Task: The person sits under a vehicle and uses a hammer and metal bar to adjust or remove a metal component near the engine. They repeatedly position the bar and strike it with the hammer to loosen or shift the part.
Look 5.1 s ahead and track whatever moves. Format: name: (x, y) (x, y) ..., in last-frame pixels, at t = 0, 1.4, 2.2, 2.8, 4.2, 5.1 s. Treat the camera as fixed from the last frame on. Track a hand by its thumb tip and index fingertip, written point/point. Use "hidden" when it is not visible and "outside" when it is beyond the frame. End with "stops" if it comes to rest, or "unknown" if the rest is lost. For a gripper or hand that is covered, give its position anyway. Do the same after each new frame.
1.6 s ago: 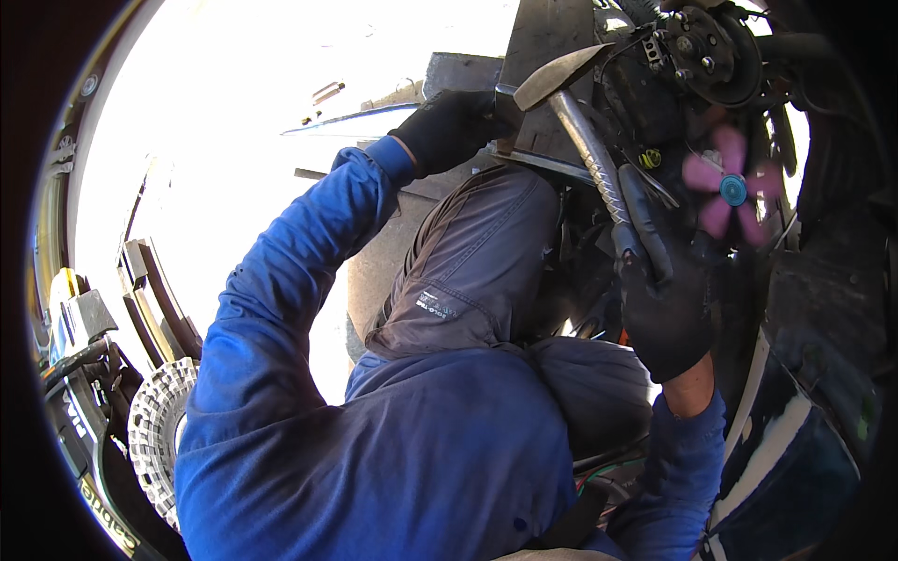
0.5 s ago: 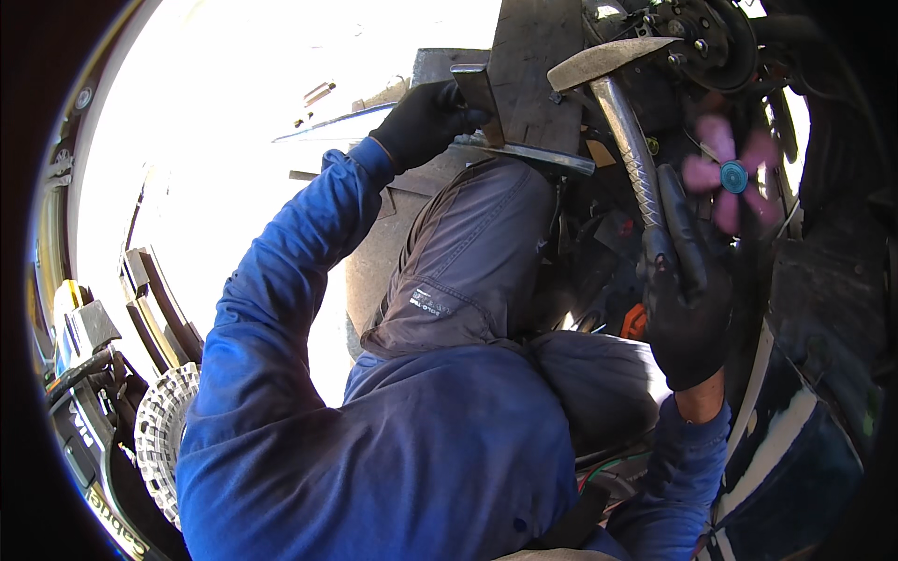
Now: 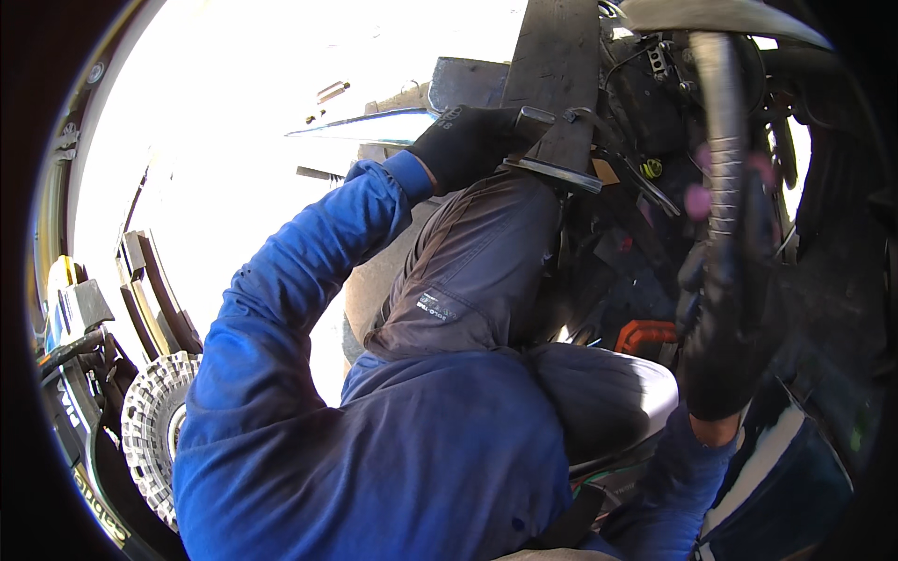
steel cross-peen hammer: (725, 140) (664, 181) (579, 152) (581, 141) (596, 143) (596, 155)
flat steel chisel bar: (528, 132) (512, 124) (516, 124) (346, 90) (394, 133) (423, 110)
long tapered sheet-metal piece: (387, 129) (387, 129) (487, 155) (451, 130) (463, 136) (466, 145)
left hand: (508, 145)/(526, 139) (507, 139)/(518, 137) (513, 139)/(508, 130) (347, 120)/(354, 100) (395, 135)/(396, 133) (426, 124)/(428, 113)
right hand: (703, 267)/(711, 206) (664, 276)/(687, 222) (571, 186)/(583, 189) (566, 170)/(586, 165) (586, 176)/(599, 182) (589, 176)/(587, 188)

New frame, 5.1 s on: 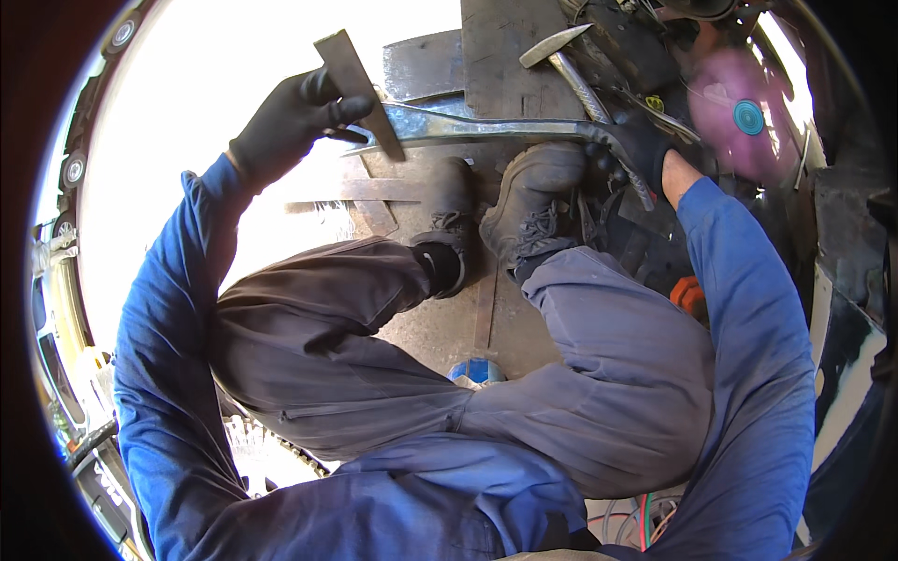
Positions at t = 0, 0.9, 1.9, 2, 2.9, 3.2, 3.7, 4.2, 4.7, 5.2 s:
steel cross-peen hammer: (586, 98) (589, 100) (639, 64) (616, 110) (643, 88) (641, 69) hidden (647, 79) (775, 27) (640, 77)
flat steel chisel bar: (361, 94) (464, 83) (496, 86) (503, 91) (475, 76) (483, 75) (508, 78) (485, 78) (509, 75) (494, 74)
long tapered sheet-metal piece: (435, 126) (461, 127) (366, 125) stops
left hand: (365, 106)/(371, 97) (476, 105)/(469, 94) (496, 106)/(492, 98) (505, 106)/(501, 98) (484, 93)/(486, 81) (493, 90)/(490, 79) (503, 95)/(504, 88) (490, 94)/(487, 83) (507, 93)/(502, 83) (498, 90)/(492, 82)
right hand: (585, 124)/(588, 139) (580, 127)/(590, 142) (701, 185)/(679, 121) (686, 205)/(665, 145) (682, 184)/(674, 118) (689, 184)/(675, 118) (790, 161)/(761, 94) (686, 171)/(680, 119) (755, 173)/(739, 107) (681, 170)/(669, 103)

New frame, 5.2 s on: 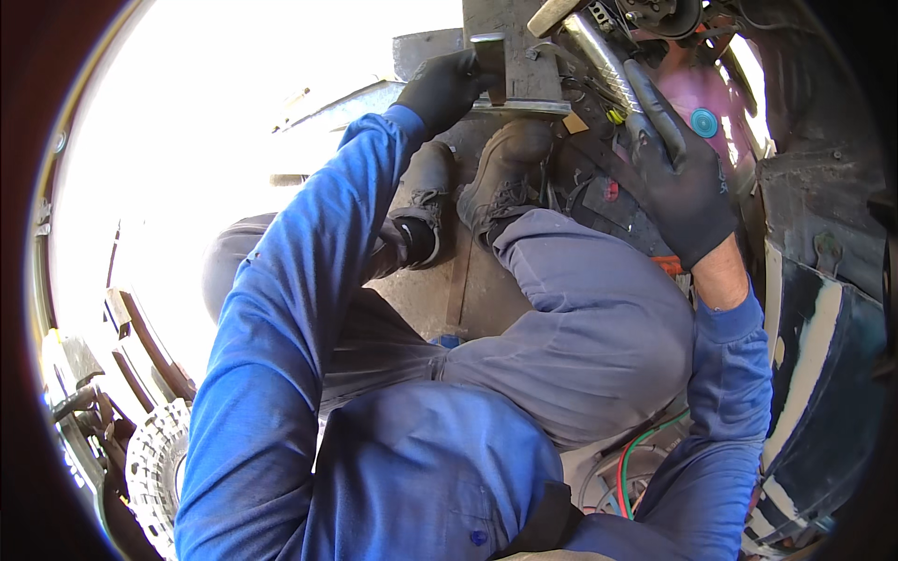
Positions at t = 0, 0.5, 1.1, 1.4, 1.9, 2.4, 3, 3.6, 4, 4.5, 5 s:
steel cross-peen hammer: (609, 67) (713, 35) (626, 78) (710, 49) (621, 82) (620, 93) (615, 80) (602, 109) (590, 107) (591, 112) (591, 115)
flat steel chisel bar: (491, 67) (510, 68) (498, 66) (512, 68) (505, 66) (500, 65) (524, 72) (508, 61) (510, 61) (496, 58) (500, 58)
left hand: (493, 79)/(488, 74) (508, 79)/(503, 73) (500, 80)/(496, 72) (512, 79)/(506, 72) (506, 77)/(501, 71) (501, 82)/(496, 78) (515, 80)/(516, 72) (503, 75)/(503, 68) (504, 72)/(506, 64) (500, 74)/(495, 67) (505, 73)/(506, 65)
right hand: (636, 130)/(628, 86) (713, 99)/(708, 56) (655, 143)/(651, 96) (708, 122)/(707, 78) (644, 146)/(640, 98) (643, 153)/(641, 117) (648, 148)/(645, 112) (622, 146)/(620, 115) (608, 139)/(618, 127) (608, 146)/(619, 144) (608, 148)/(611, 150)

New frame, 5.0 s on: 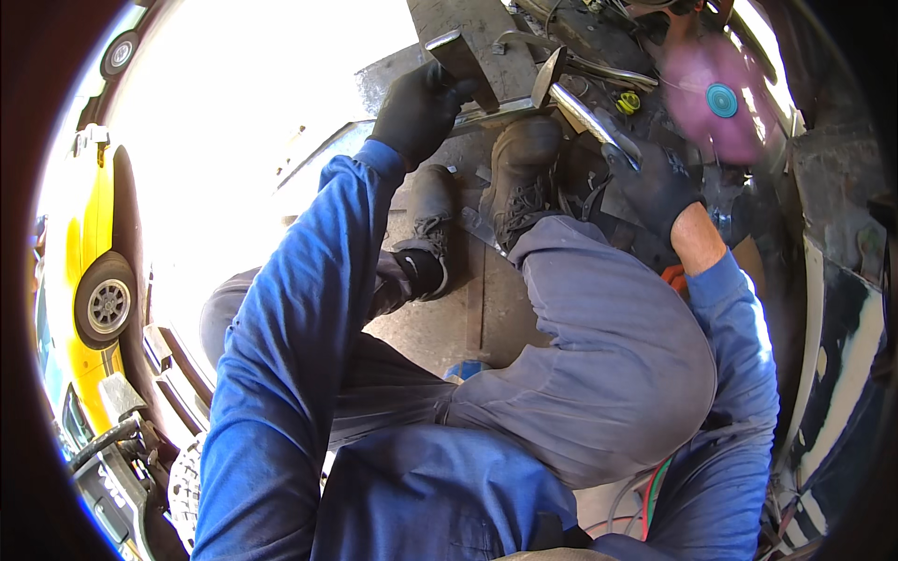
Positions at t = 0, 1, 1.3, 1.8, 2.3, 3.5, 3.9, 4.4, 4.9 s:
steel cross-peen hammer: (584, 115) (608, 42) (625, 66) hidden (624, 53) (535, 65) (536, 67) (611, 26) (614, 7)
flat steel chisel bar: (464, 70) (474, 66) (469, 70) (496, 68) (478, 62) (460, 67) (459, 67) (493, 66) (500, 67)
left hand: (472, 87)/(474, 76) (475, 87)/(480, 71) (474, 92)/(480, 80) (489, 87)/(495, 73) (480, 80)/(481, 69) (472, 87)/(469, 80) (469, 87)/(469, 78) (486, 82)/(490, 71) (499, 74)/(496, 70)
right hand: (607, 153)/(615, 152) (655, 132)/(645, 81) (664, 148)/(658, 96) (771, 92)/(754, 11) (663, 134)/(659, 96) (543, 98)/(575, 85) (539, 102)/(577, 92) (644, 105)/(633, 61) (683, 105)/(664, 58)

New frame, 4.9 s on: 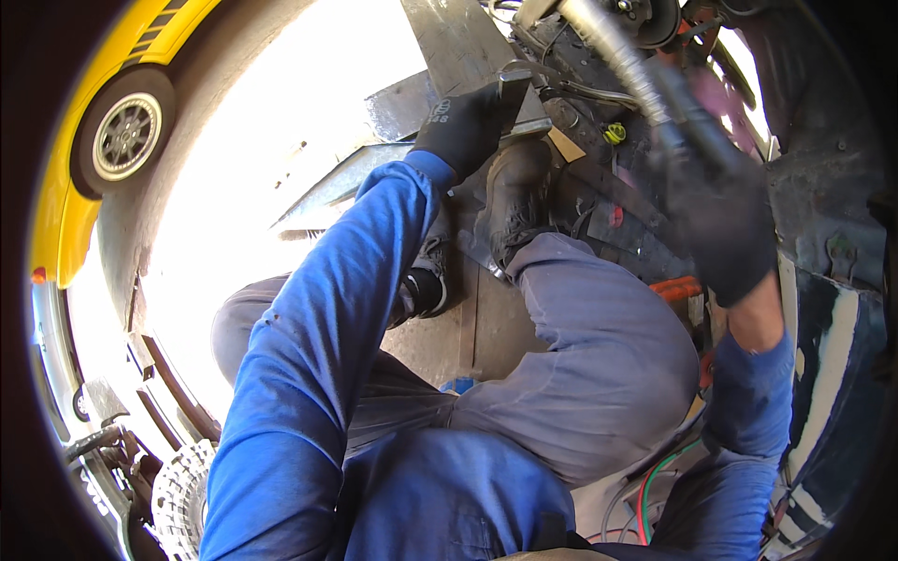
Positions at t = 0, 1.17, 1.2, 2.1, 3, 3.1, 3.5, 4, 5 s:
steel cross-peen hammer: (624, 59) (680, 66) (597, 91) (812, 85) (682, 65) (667, 69) (622, 86) (655, 72) (564, 90)
flat steel chisel bar: (511, 100) (512, 92) (512, 94) (517, 87) (514, 81) (520, 81) (511, 81) (509, 78) (527, 93)
long tapered sheet-metal piece: (362, 164) (362, 164) (362, 164) (362, 164) (362, 164) (362, 164) (362, 164) (362, 164) (392, 176)
left hand: (510, 106)/(505, 101) (503, 107)/(509, 96) (504, 106)/(509, 96) (508, 103)/(511, 93) (512, 96)/(515, 86) (517, 94)/(517, 86) (510, 94)/(506, 89) (508, 95)/(508, 86) (523, 111)/(528, 103)
right hand: (673, 142)/(660, 102) (716, 133)/(707, 78) (684, 147)/(676, 97) (758, 129)/(755, 78) (702, 110)/(693, 63) (741, 95)/(732, 40) (652, 162)/(647, 131) (686, 138)/(682, 93) (571, 121)/(584, 118)

